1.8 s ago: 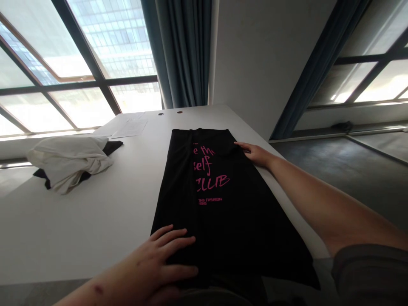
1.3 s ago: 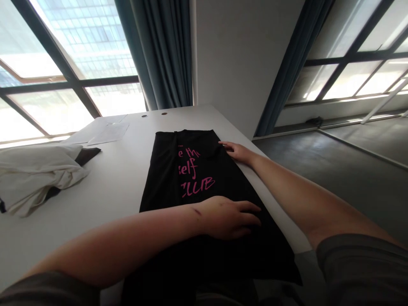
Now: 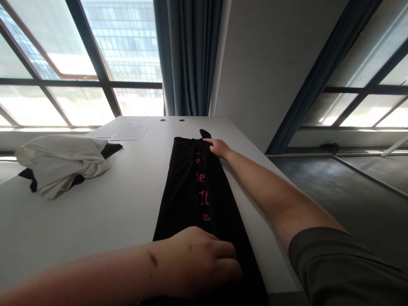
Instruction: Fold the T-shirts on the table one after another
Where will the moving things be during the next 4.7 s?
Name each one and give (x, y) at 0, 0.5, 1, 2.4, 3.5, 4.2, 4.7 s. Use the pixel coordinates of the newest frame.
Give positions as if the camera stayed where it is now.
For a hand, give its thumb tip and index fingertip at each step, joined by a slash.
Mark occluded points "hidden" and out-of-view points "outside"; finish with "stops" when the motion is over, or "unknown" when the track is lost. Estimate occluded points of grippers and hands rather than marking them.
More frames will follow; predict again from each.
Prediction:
black T-shirt with pink lettering: (199, 194) (195, 193) (196, 197) (191, 176) (185, 170) stops
left hand: (229, 283)/(234, 281) outside/(203, 296) (188, 225)/(193, 212) (173, 148)/(172, 141) (183, 234)/(181, 234) (175, 238)/(183, 238) (151, 212)/(168, 213)
right hand: (208, 146)/(202, 140) (196, 157)/(193, 149) (193, 184)/(189, 172) (205, 145)/(202, 142) (207, 247)/(200, 231) (218, 237)/(208, 238) (224, 211)/(208, 212)

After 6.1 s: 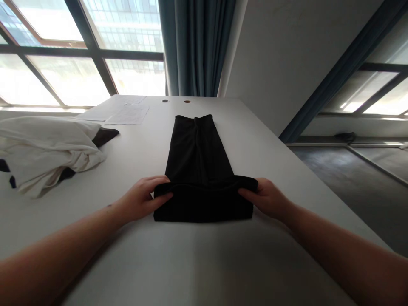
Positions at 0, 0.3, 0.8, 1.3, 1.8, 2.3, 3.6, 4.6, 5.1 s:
left hand: (172, 192)/(169, 194) (174, 175)/(172, 173) (185, 173)/(184, 166) (195, 189)/(194, 183) (190, 175)/(194, 168) (196, 196)/(199, 173) (181, 137)/(179, 131) (161, 196)/(165, 185) (156, 223)/(161, 219)
right hand: (236, 189)/(241, 198) (226, 173)/(223, 171) (220, 173)/(216, 163) (226, 181)/(215, 174) (219, 176)/(206, 168) (209, 199)/(205, 175) (213, 140)/(213, 133) (233, 192)/(232, 182) (239, 221)/(242, 221)

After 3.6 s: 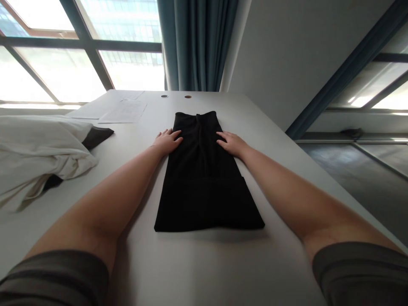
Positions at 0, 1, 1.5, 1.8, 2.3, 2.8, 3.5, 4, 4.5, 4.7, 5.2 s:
black T-shirt with pink lettering: (203, 166) (202, 168) (205, 182) (208, 205) (207, 201) (206, 204) (205, 203) (204, 201) (206, 200) (207, 204) (207, 213)
left hand: (183, 138)/(180, 131) (160, 211)/(165, 196) (155, 244)/(160, 237) (147, 279)/(157, 269) (181, 148)/(181, 143) (182, 128)/(180, 124) (176, 126)/(172, 121) (179, 122)/(177, 122) (177, 108)/(172, 95) (173, 122)/(172, 107) (174, 176)/(174, 177)
right hand: (217, 141)/(217, 132) (245, 206)/(242, 192) (253, 243)/(256, 241) (270, 280)/(267, 272) (225, 145)/(226, 144) (219, 132)/(221, 129) (224, 129)/(222, 128) (223, 125)/(220, 125) (229, 115)/(236, 104) (236, 128)/(242, 109) (251, 174)/(238, 182)

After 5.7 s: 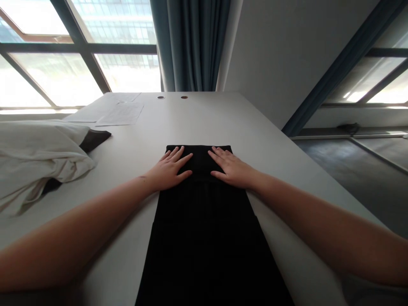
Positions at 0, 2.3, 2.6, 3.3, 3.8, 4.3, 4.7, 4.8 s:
black T-shirt with pink lettering: (205, 212) (209, 237) (220, 257) (207, 213) stops
right hand: (210, 173)/(206, 153) (312, 296)/outside (333, 270)/(304, 262) (239, 175)/(238, 168) (213, 213)/(205, 183) (217, 199)/(221, 173) (220, 194)/(222, 172) (222, 192)/(223, 171)

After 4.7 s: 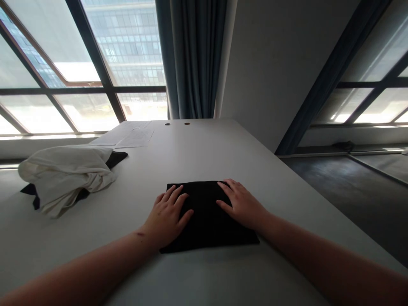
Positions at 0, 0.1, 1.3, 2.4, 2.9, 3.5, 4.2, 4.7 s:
black T-shirt with pink lettering: (205, 214) (205, 215) (207, 215) (208, 210) (208, 201) (231, 146) (250, 144) (250, 143)
left hand: (191, 210)/(188, 197) (190, 209)/(187, 200) (206, 200)/(204, 183) (200, 194)/(201, 180) (174, 179)/(181, 175) (175, 179)/(175, 171) unknown
right hand: (216, 201)/(218, 183) (218, 199)/(219, 183) (226, 186)/(230, 185) (231, 201)/(224, 190) (225, 180)/(220, 177) (245, 145)/(245, 140) (259, 150)/(263, 147) (244, 156)/(248, 152)

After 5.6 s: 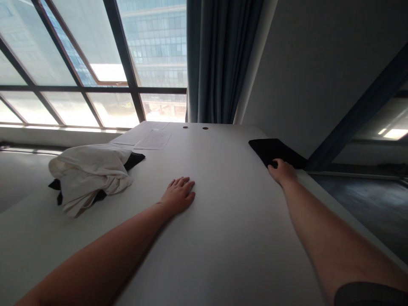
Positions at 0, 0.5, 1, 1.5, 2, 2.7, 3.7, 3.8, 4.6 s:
crumpled white T-shirt: (90, 174) (90, 174) (90, 174) (90, 174) (90, 174) (90, 174) (90, 174) (81, 175) (84, 173)
left hand: (193, 193)/(194, 183) (193, 193)/(194, 183) (193, 193)/(194, 183) (193, 193)/(194, 183) (192, 193)/(194, 183) (185, 185)/(187, 177) (122, 170)/(115, 160) (123, 169)/(114, 159) (129, 166)/(126, 165)
right hand: (269, 165)/(274, 162) (264, 169)/(265, 165) (266, 169)/(267, 164) (269, 169)/(269, 164) (274, 169)/(272, 165) (264, 165)/(266, 157) (243, 197)/(238, 186) (239, 202)/(232, 190) (240, 202)/(232, 190)

